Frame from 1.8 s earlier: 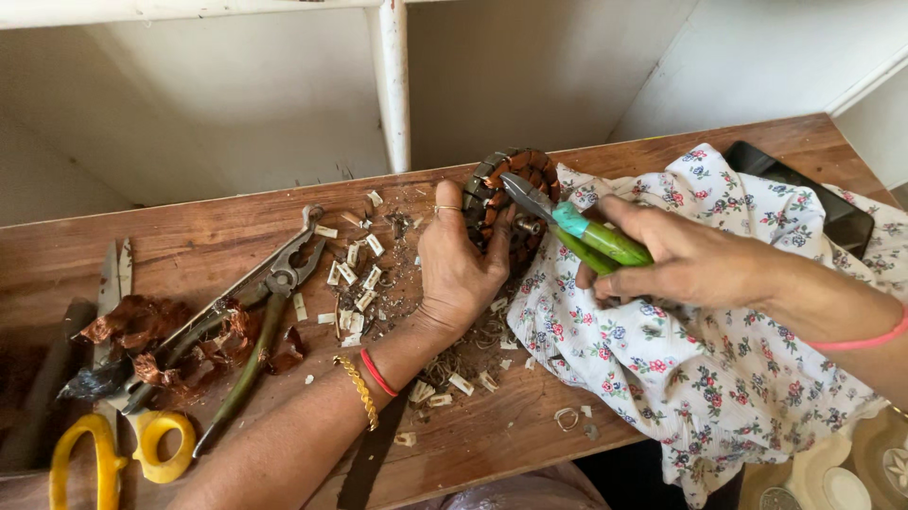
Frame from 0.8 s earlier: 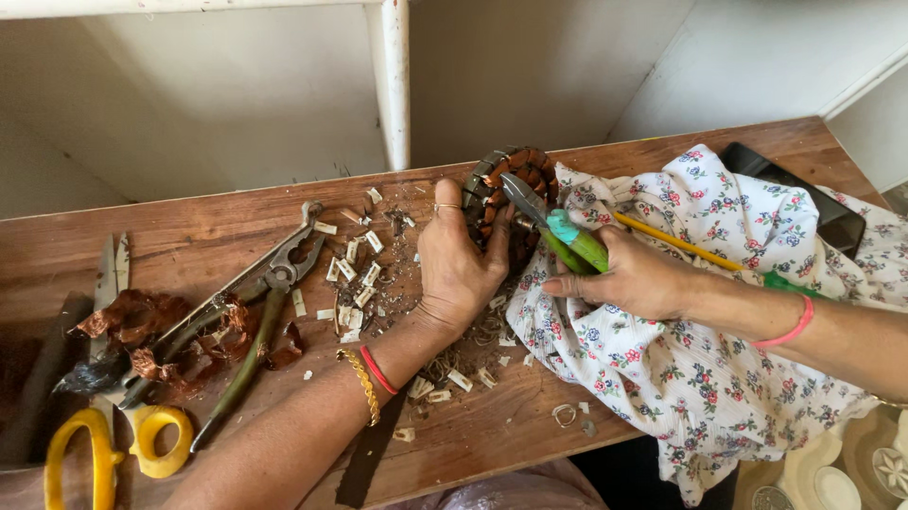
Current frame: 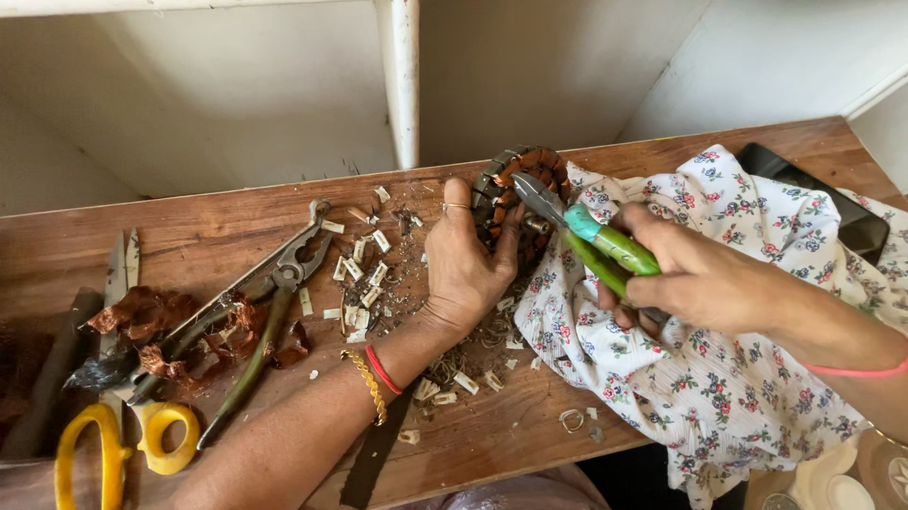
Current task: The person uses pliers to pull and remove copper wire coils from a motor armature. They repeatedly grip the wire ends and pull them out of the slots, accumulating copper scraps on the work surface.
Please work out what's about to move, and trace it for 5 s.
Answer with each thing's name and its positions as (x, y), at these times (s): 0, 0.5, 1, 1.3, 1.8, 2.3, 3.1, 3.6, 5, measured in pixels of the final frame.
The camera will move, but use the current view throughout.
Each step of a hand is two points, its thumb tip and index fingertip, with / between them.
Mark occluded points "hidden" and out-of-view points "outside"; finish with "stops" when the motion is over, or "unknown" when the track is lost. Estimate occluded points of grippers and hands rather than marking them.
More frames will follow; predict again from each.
right hand: (627, 294)/(607, 262) (626, 307)/(591, 294) (598, 301)/(575, 283) (597, 297)/(576, 284) (566, 279)/(579, 240) (554, 289)/(577, 279) (606, 288)/(598, 260) (608, 308)/(583, 301) (559, 293)/(575, 282)

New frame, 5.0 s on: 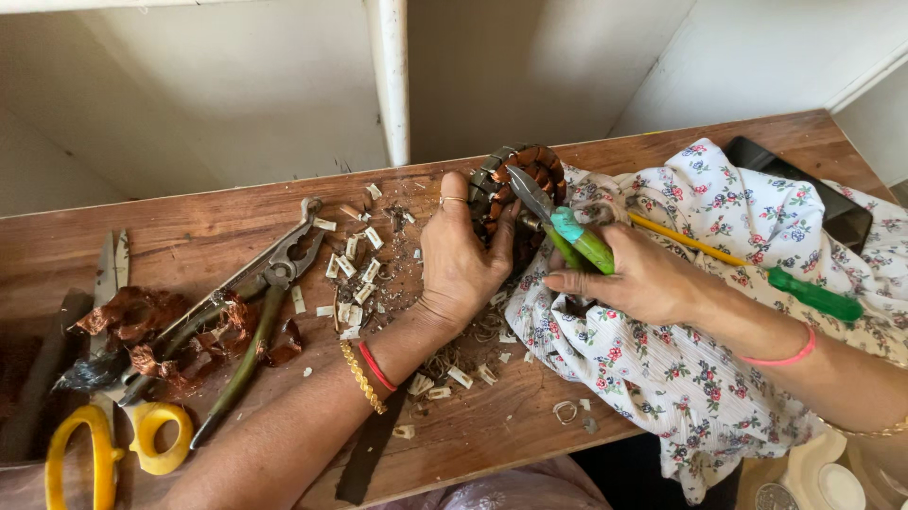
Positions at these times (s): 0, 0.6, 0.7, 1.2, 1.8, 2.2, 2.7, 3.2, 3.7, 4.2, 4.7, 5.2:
green-handled cutting pliers: (566, 232) (565, 233) (563, 232) (566, 236) (561, 232) (566, 227) (568, 225) (565, 227) (576, 215) (564, 231) (558, 231) (563, 224)
right hand: (550, 286)/(566, 276) (550, 275)/(555, 260) (550, 274)/(559, 262) (596, 297)/(591, 287) (584, 293)/(564, 281) (589, 290)/(575, 285) (578, 274)/(583, 244) (548, 279)/(569, 263) (595, 267)/(598, 266) (592, 298)/(584, 291) (578, 290)/(561, 273) (582, 280)/(583, 281)

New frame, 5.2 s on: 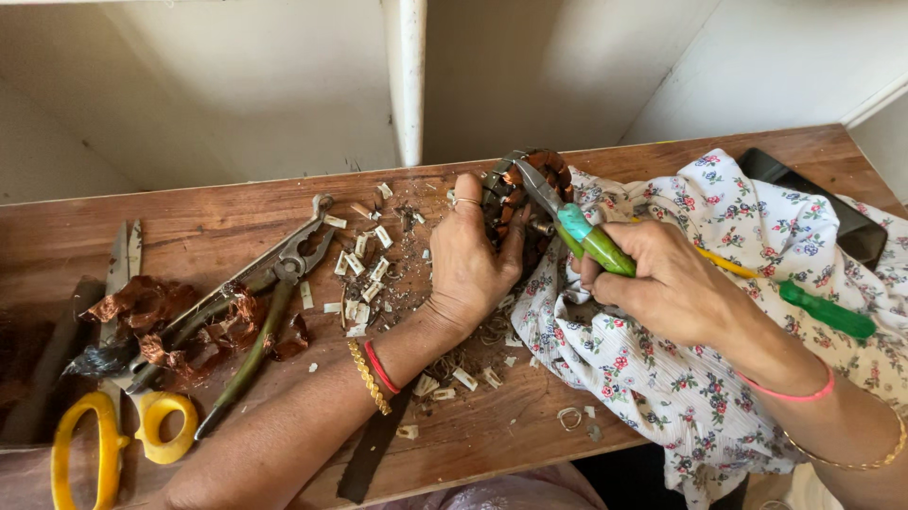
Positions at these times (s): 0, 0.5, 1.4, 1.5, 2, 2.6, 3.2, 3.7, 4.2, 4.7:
green-handled cutting pliers: (575, 229) (577, 229) (574, 225) (576, 221) (584, 225) (585, 227) (627, 176) (647, 164) (620, 179) (648, 168)
left hand: (518, 217)/(484, 192) (521, 217)/(483, 192) (521, 206)/(484, 192) (520, 208)/(486, 190) (528, 213)/(496, 191) (525, 214)/(501, 185) (518, 213)/(504, 182) (527, 218)/(497, 187) (518, 223)/(499, 196) (521, 223)/(513, 186)
right hand: (593, 286)/(594, 287) (571, 263)/(595, 236) (567, 273)/(571, 272) (590, 264)/(581, 276) (606, 271)/(568, 265) (629, 277)/(575, 253) (620, 220)/(644, 175) (629, 222)/(642, 214) (613, 230)/(613, 223) (629, 225)/(634, 217)

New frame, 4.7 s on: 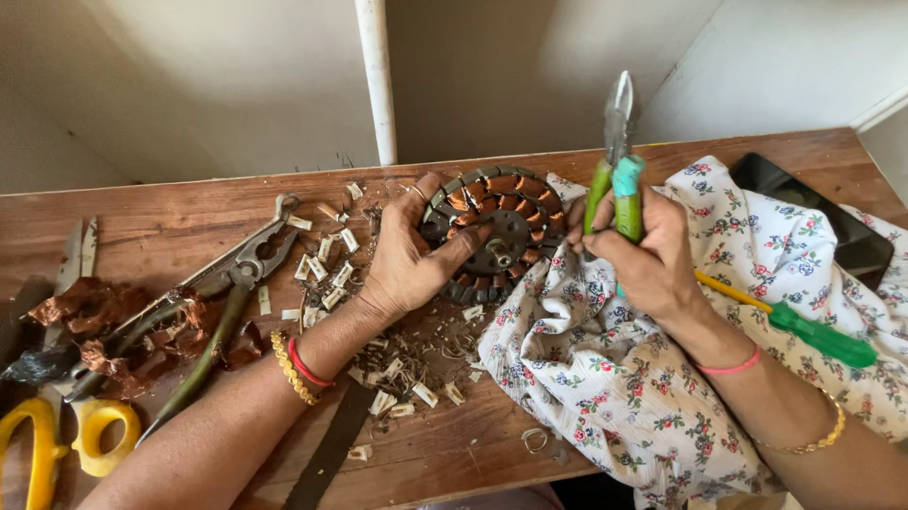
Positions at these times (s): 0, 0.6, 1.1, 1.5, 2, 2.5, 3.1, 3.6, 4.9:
green-handled cutting pliers: (617, 178) (610, 180) (596, 187) (606, 180) (608, 213) (556, 262) (551, 257) (551, 251) (547, 249)
left hand: (479, 233)/(472, 193) (481, 218)/(462, 197) (479, 224)/(462, 205) (480, 223)/(462, 204) (476, 228)/(455, 203) (476, 229)/(447, 209) (479, 228)/(452, 202) (479, 233)/(453, 205) (482, 228)/(448, 208)
right hand: (597, 238)/(601, 230) (589, 239)/(594, 227) (556, 242)/(583, 222) (583, 235)/(588, 221) (612, 280)/(593, 257) (577, 326)/(553, 312) (572, 314)/(546, 298) (568, 303)/(544, 293) (535, 295)/(542, 298)

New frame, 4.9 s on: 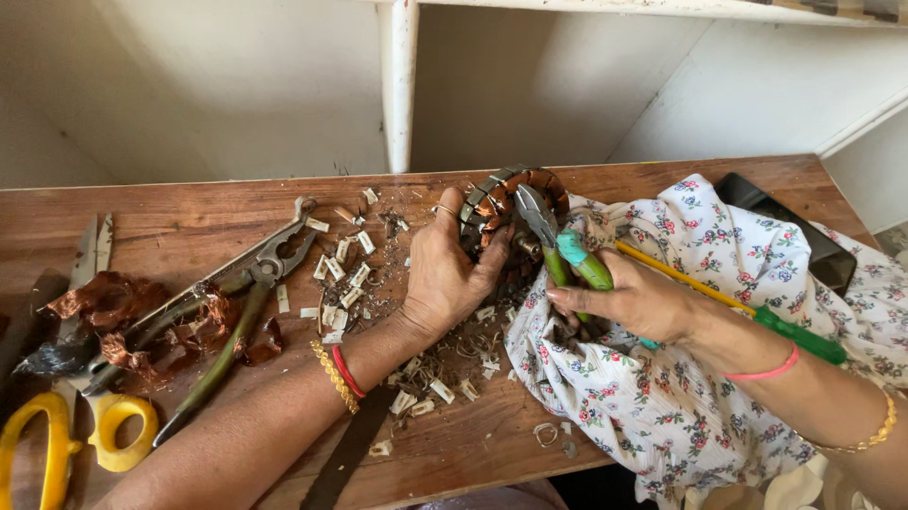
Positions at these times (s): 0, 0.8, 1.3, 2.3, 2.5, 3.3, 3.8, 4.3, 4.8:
right hand: (554, 299)/(559, 303) (543, 295)/(553, 304) (543, 299)/(551, 297) (532, 313)/(551, 299) (530, 308)/(549, 297) (607, 307)/(586, 279) (597, 332)/(576, 323) (582, 323)/(564, 315) (572, 319)/(568, 312)

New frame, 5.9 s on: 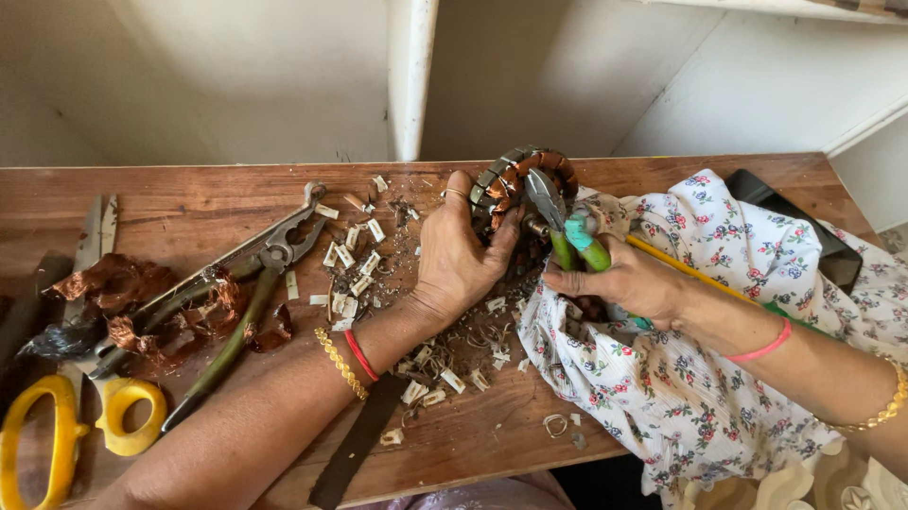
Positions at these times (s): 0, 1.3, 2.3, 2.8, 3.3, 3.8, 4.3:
round motor armature with copper coils: (524, 211) (526, 213) (529, 211) (523, 212) (539, 183) (539, 183) (538, 205)
green-handled cutting pliers: (573, 237) (584, 241) (585, 258) (576, 259) (607, 276) (607, 276) (579, 258)
left hand: (514, 215)/(477, 194) (518, 216)/(480, 192) (517, 213)/(484, 191) (516, 214)/(481, 189) (588, 365)/(572, 217) (593, 332)/(612, 218) (540, 210)/(489, 123)
right hand: (552, 279)/(563, 271) (595, 291)/(592, 258) (623, 225)/(597, 208) (557, 300)/(610, 236) (771, 174)/(608, 130) (775, 164)/(619, 114) (549, 301)/(588, 221)

